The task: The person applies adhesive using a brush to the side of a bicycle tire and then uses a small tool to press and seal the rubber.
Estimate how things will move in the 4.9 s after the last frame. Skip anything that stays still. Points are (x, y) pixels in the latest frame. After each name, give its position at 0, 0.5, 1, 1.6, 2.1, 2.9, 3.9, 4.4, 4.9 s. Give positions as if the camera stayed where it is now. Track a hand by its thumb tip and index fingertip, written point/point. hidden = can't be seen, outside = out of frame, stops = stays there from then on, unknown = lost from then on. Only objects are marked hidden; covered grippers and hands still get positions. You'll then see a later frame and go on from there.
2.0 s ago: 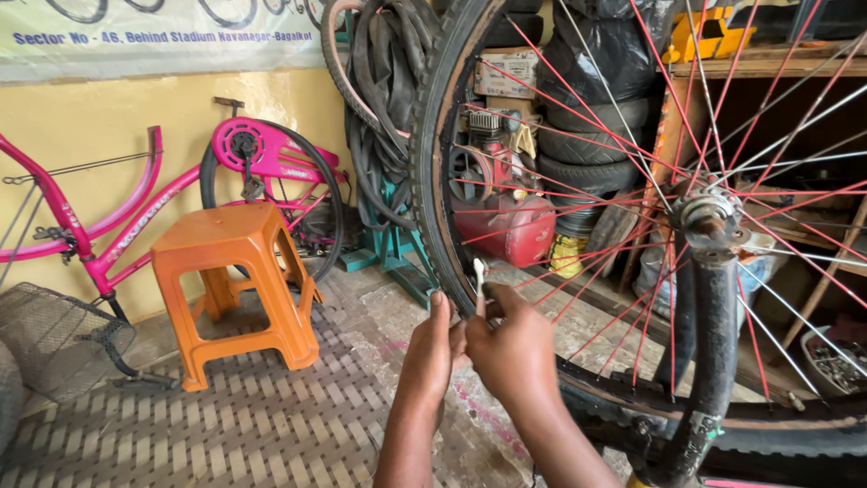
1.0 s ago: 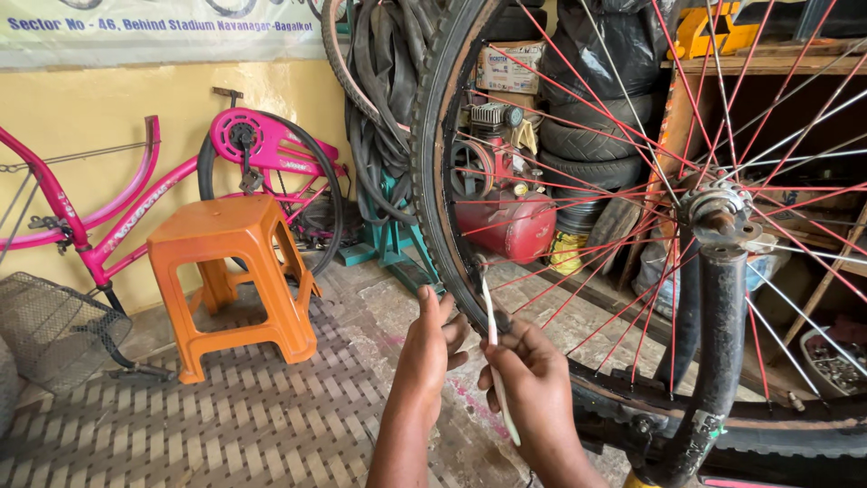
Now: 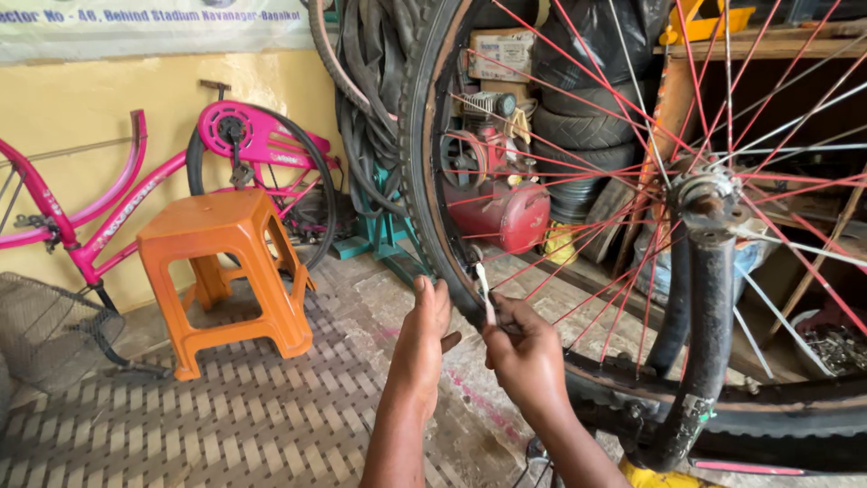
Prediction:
white toothbrush: (490, 314) (496, 325) (503, 345) (500, 319) (495, 327) (519, 330) (516, 340) (497, 314) (502, 324)
left hand: (417, 281)/(441, 286) (433, 288)/(451, 288) stops
right hand: (491, 331)/(487, 309) (498, 323)/(489, 314) (499, 351)/(502, 323) (506, 339)/(501, 308) (502, 340)/(496, 313) (524, 354)/(517, 321) (518, 354)/(514, 320) (501, 330)/(496, 298) (499, 337)/(504, 309)

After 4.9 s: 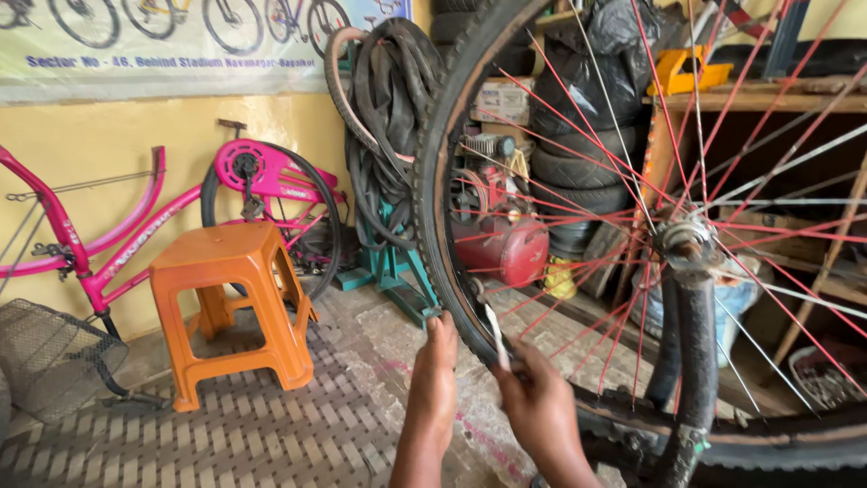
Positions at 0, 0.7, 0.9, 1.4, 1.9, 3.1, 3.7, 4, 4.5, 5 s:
white toothbrush: (503, 355) (535, 379) (539, 398) (550, 397) (549, 402) (528, 362) (526, 368) (548, 404) (539, 386) (534, 386)
bicycle wheel with red spokes: (683, 240) (709, 253) (706, 255) (703, 251) (694, 248) (633, 241) (634, 250) (655, 248) (677, 249) (677, 240)
left hand: (435, 322)/(447, 320) (449, 326)/(450, 335) (442, 325)/(454, 329) (459, 324)/(482, 349) (447, 320)/(466, 336) (460, 327)/(499, 338) (458, 337)/(489, 332) (471, 336)/(480, 334) (466, 339)/(483, 339) (467, 343)/(491, 339)
right hand: (500, 368)/(504, 341) (536, 400)/(537, 365) (542, 410)/(538, 377) (552, 411)/(548, 379) (555, 426)/(548, 387) (528, 373)/(533, 356) (536, 389)/(529, 361) (548, 423)/(552, 392) (547, 400)/(535, 369) (532, 404)/(535, 371)

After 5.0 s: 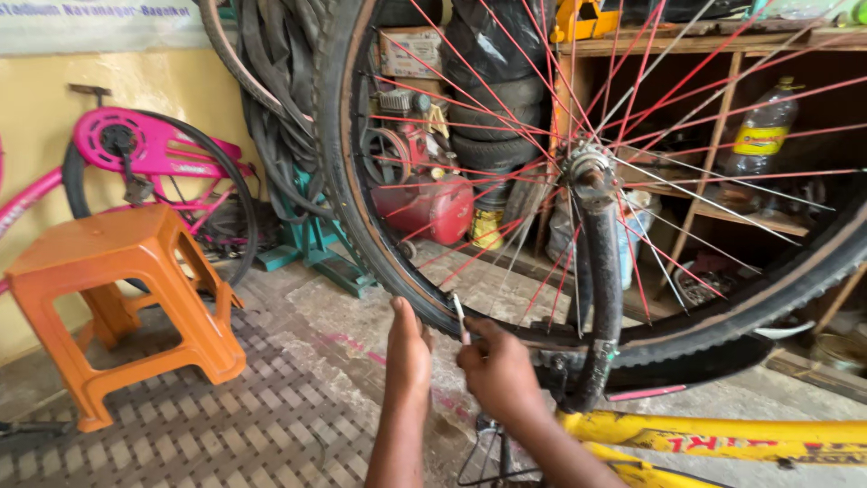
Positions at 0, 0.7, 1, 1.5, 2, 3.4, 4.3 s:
white toothbrush: (466, 336) (503, 320) (493, 259) (390, 327) (362, 427) (392, 364) (387, 362)
bicycle wheel with red spokes: (587, 167) (574, 158) (568, 199) (582, 173) stops
small round cup of black liquid: hidden hidden hidden hidden outside (347, 358) (348, 346)
left hand: (397, 304)/(422, 297) (363, 300)/(382, 301) (395, 269)/(412, 274) (332, 341)/(330, 356) outside (342, 400)/(328, 306) (340, 394)/(330, 297)
right hand: (466, 353)/(466, 322) (513, 345)/(517, 297) (521, 276)/(500, 245) (406, 337)/(400, 309) (370, 429)/(356, 408) (407, 364)/(392, 358) (407, 364)/(394, 358)

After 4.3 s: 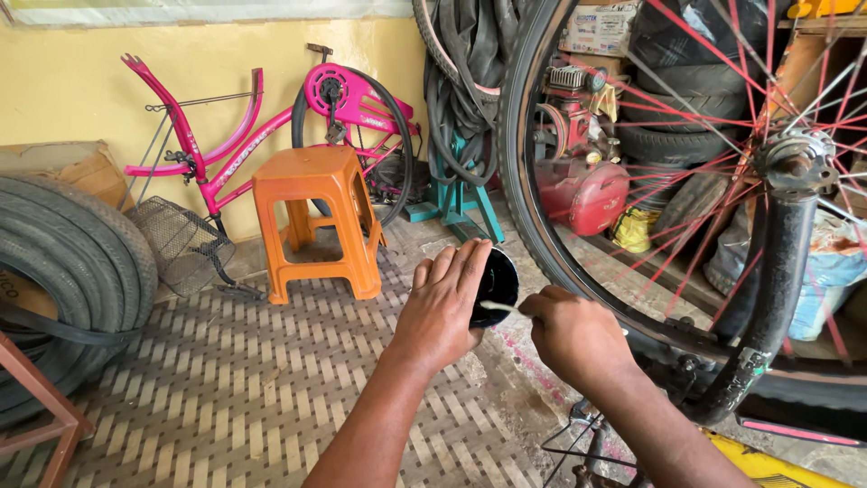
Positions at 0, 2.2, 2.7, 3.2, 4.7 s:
white toothbrush: (518, 310) (581, 240) outside outside outside
bicycle wheel with red spokes: (794, 160) hidden (786, 169) (810, 193) (822, 188)
right hand: (537, 317)/(525, 310) (584, 253)/(575, 230) (698, 7)/outside outside (645, 7)/outside

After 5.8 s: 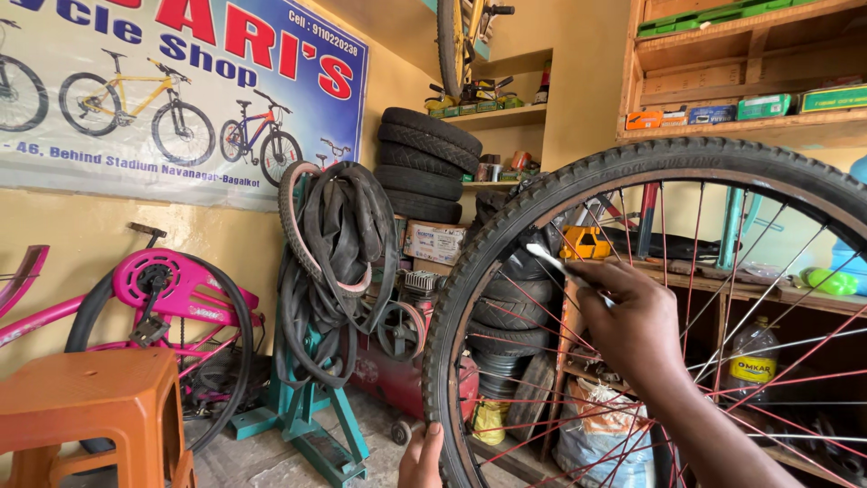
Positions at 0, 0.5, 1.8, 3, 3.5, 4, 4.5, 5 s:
white toothbrush: (570, 274) (564, 283) (551, 297) (526, 358) (519, 348) (518, 349) (530, 331) (529, 317)
bicycle wheel with red spokes: (671, 404) (676, 407) (689, 410) (691, 406) (697, 414) stops
left hand: (433, 422)/(443, 423) (431, 426)/(434, 415) (428, 421)/(435, 427) (438, 421)/(444, 413) (440, 418)/(446, 411) (439, 419)/(446, 408) (438, 416)/(443, 405) (436, 414)/(438, 395)
right hand: (582, 290)/(569, 267) (574, 293)/(564, 274) (552, 310)/(543, 288) (538, 370)/(529, 341) (532, 368)/(522, 343) (535, 359)/(522, 341) (541, 347)/(528, 331) (546, 341)/(528, 320)

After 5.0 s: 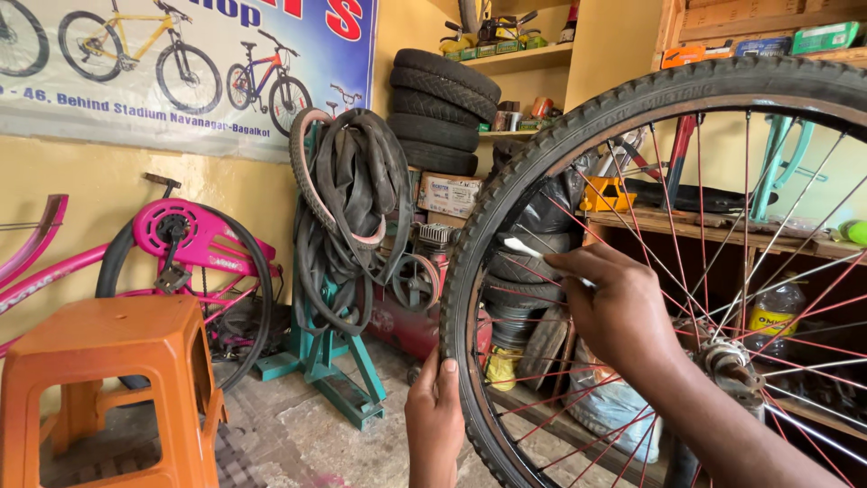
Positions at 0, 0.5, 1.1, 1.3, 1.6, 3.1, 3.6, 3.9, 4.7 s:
white toothbrush: (549, 260) (534, 275) (530, 289) (531, 285) (533, 289) (523, 322) (553, 267) (542, 262) (570, 273)
left hand: (450, 359)/(452, 341) (447, 357)/(444, 335) (452, 360)/(438, 331) (450, 360)/(437, 324) (450, 362)/(435, 327) (453, 361)/(456, 344) stops
right hand: (566, 285)/(547, 263) (557, 293)/(536, 282) (555, 293)/(532, 282) (554, 294)/(529, 283) (557, 296)/(532, 282) (526, 338)/(531, 304) (562, 291)/(518, 286) (554, 285)/(507, 280) (562, 292)/(530, 282)

